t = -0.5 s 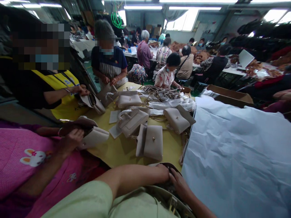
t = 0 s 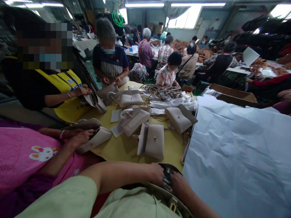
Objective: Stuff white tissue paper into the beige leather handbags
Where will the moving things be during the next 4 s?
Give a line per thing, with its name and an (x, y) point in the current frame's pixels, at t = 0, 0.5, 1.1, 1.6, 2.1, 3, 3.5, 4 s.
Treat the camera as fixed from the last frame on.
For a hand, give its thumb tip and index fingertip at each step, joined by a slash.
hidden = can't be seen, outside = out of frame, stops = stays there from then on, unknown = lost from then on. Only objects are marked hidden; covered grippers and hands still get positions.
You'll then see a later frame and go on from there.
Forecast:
beige leather handbag: (165, 185) (167, 184) (166, 182) (165, 181) (165, 182) (174, 175) hidden hidden
left hand: (164, 188)/(161, 179) (164, 180)/(165, 174) (160, 180)/(159, 178) (160, 179)/(161, 177) (161, 178)/(159, 180) (162, 167)/(161, 163) (177, 146)/(174, 142) (156, 163)/(156, 160)
right hand: (172, 179)/(167, 177) (176, 176)/(170, 171) (172, 179)/(167, 175) unknown

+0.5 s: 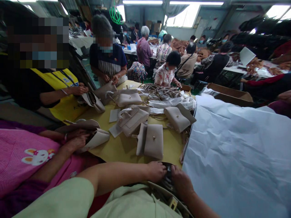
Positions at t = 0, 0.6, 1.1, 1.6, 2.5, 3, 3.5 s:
beige leather handbag: (165, 183) (165, 182) (164, 181) (164, 181) (173, 174) hidden hidden
left hand: (163, 179)/(164, 174) (159, 179)/(158, 178) (159, 179)/(160, 176) (160, 178)/(158, 180) (161, 166)/(160, 162) (176, 146)/(172, 141) (155, 163)/(155, 160)

